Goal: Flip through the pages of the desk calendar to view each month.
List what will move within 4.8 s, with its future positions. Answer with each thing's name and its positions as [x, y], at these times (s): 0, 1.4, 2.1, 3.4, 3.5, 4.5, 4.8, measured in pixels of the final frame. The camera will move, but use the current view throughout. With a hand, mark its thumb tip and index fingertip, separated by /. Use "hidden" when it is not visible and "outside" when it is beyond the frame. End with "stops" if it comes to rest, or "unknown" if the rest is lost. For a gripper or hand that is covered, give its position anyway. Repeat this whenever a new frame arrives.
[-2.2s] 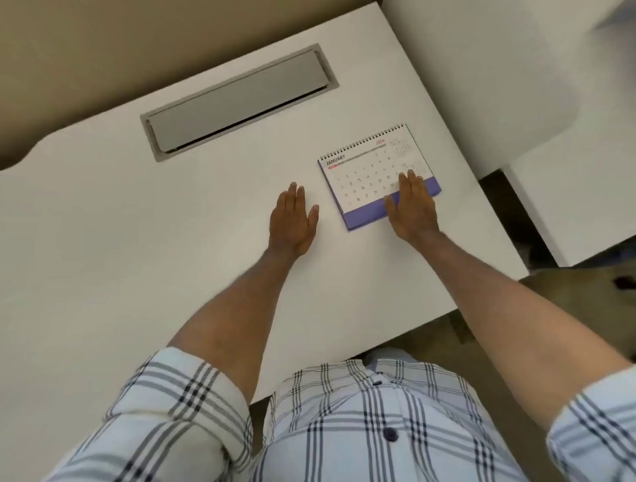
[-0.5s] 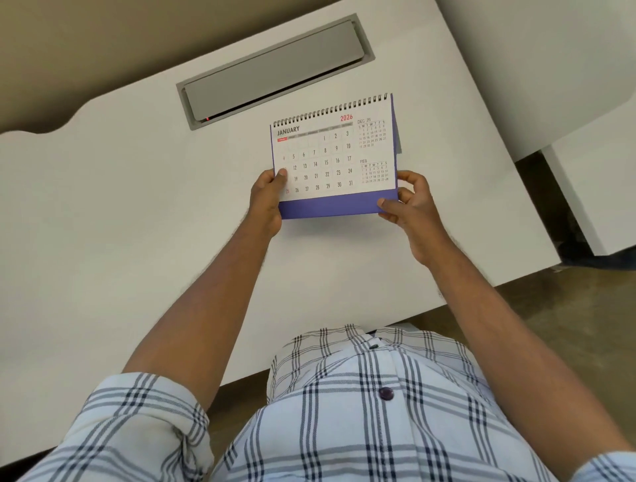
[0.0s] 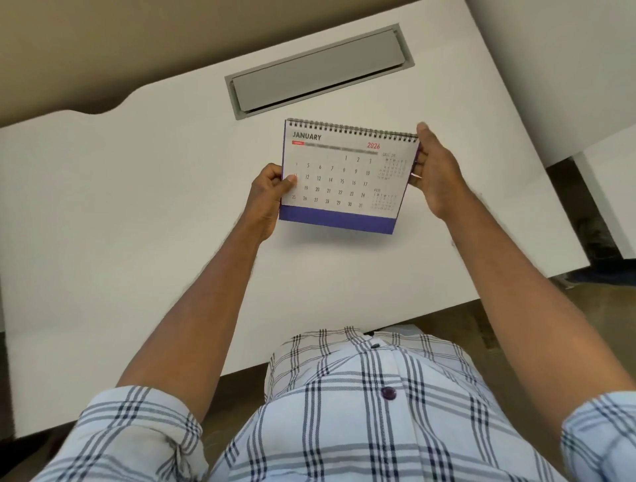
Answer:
spiral-bound desk calendar with purple base: [345, 177] [266, 204] [265, 199] stops
left hand: [294, 179]/[291, 179] [205, 183]/[207, 195] [207, 191]/[211, 185] [176, 177]/[210, 185] [174, 176]/[212, 186] [211, 190]/[211, 191] [211, 192]/[212, 190]
right hand: [416, 128]/[396, 146] [300, 152]/[304, 152] [300, 145]/[306, 144] [310, 147]/[307, 139] [310, 158]/[304, 150] [323, 155]/[318, 156] [304, 149]/[312, 166]

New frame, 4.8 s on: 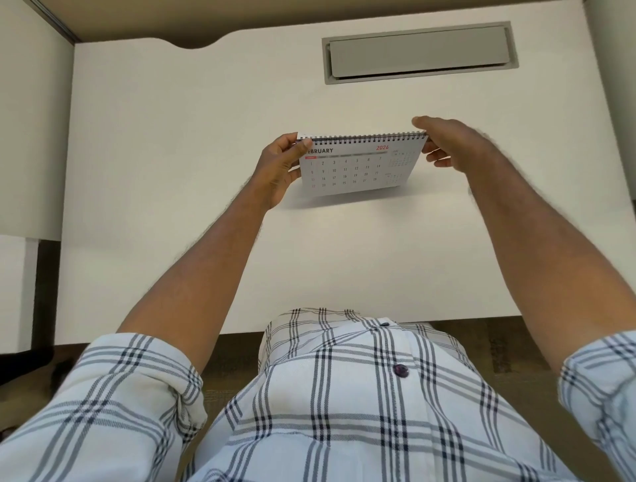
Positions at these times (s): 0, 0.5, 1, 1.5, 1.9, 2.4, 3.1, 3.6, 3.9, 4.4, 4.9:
left hand: [310, 144]/[309, 143] [308, 143]/[309, 138] [300, 138]/[305, 141] [299, 139]/[308, 135] [299, 128]/[313, 141] [309, 150]/[313, 141] [308, 141]/[312, 145] [311, 141]/[313, 144] [313, 146]/[312, 150] [312, 146]/[300, 139] [312, 145]/[302, 128]
right hand: [414, 121]/[414, 142] [410, 111]/[419, 113] [414, 108]/[427, 110] [423, 106]/[421, 106] [430, 154]/[426, 148] [427, 171]/[414, 162] [419, 121]/[413, 143] [415, 120]/[420, 125] [409, 116]/[422, 128] [415, 123]/[423, 120] [420, 121]/[427, 109]

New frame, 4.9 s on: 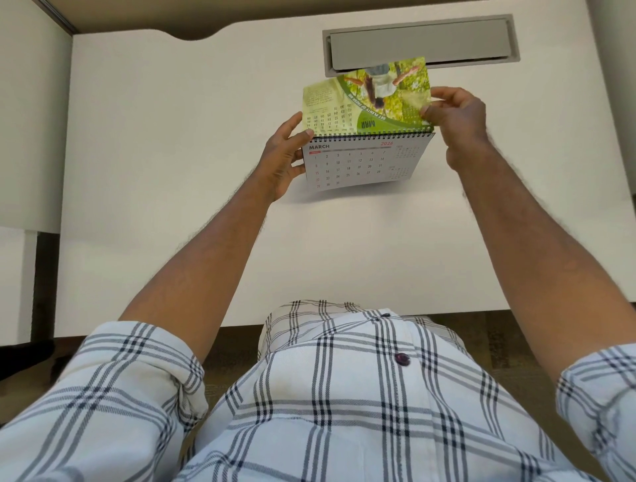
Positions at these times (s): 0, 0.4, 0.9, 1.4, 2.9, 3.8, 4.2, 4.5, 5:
spiral-bound desk calendar with purple base: [365, 159] [365, 158] [368, 169] [366, 166] [365, 166] [367, 167] [370, 170] [370, 181] [367, 176]
left hand: [313, 137]/[303, 120] [310, 131]/[315, 130] [299, 115]/[317, 138] [317, 135]/[318, 138] [314, 137]/[311, 127] [303, 127]/[320, 137] [313, 129]/[319, 145] [319, 141]/[320, 143] [322, 146]/[320, 143]
right hand: [421, 113]/[428, 101] [428, 99]/[439, 91] [429, 166]/[424, 156] [440, 170]/[427, 158] [417, 121]/[424, 111] [436, 127]/[446, 124] [438, 172]/[436, 160] [428, 188]/[426, 176] [432, 189]/[419, 173]

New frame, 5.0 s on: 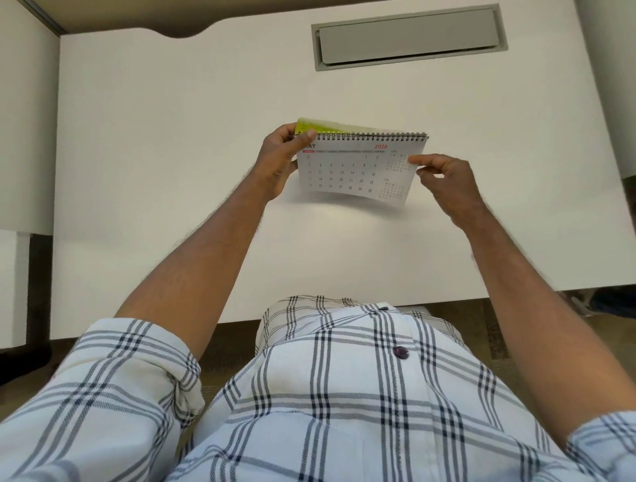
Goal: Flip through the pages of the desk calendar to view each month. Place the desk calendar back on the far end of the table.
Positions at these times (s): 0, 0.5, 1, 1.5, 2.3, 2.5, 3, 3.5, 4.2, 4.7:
spiral-bound desk calendar with purple base: [359, 166] [357, 157] [359, 160] [359, 148] [361, 157] [360, 152] [360, 152] [357, 146] [361, 151] [366, 155]
left hand: [313, 137]/[311, 134] [309, 133]/[314, 127] [307, 130]/[310, 139] [280, 100]/[311, 127] [313, 131]/[312, 126] [313, 133]/[313, 125] [311, 135]/[294, 129] [304, 135]/[302, 139] [304, 137]/[301, 129] [320, 140]/[317, 140]
right hand: [424, 177]/[411, 161] [446, 130]/[437, 123] [418, 110]/[419, 110] [423, 120]/[422, 113] [429, 164]/[408, 152] [430, 156]/[425, 141] [419, 141]/[420, 134] [416, 140]/[412, 134] [413, 160]/[403, 160] [407, 160]/[404, 152]

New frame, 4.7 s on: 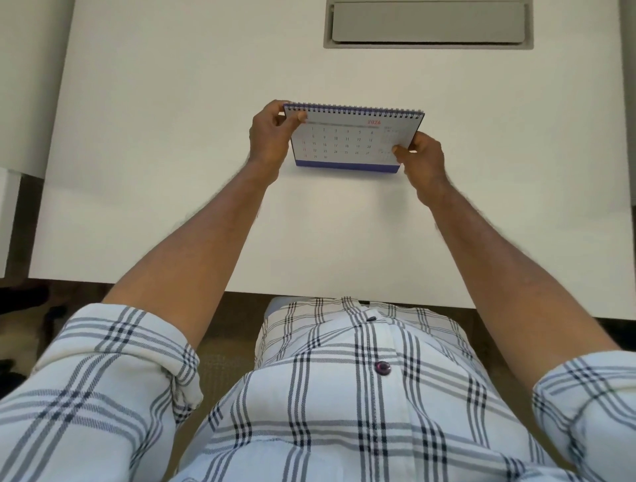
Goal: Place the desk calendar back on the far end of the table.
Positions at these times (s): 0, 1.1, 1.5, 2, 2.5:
spiral-bound desk calendar with purple base: [351, 138] outside outside outside outside
left hand: [302, 115]/[300, 115] outside outside outside outside
right hand: [396, 151]/[395, 142] outside outside outside outside

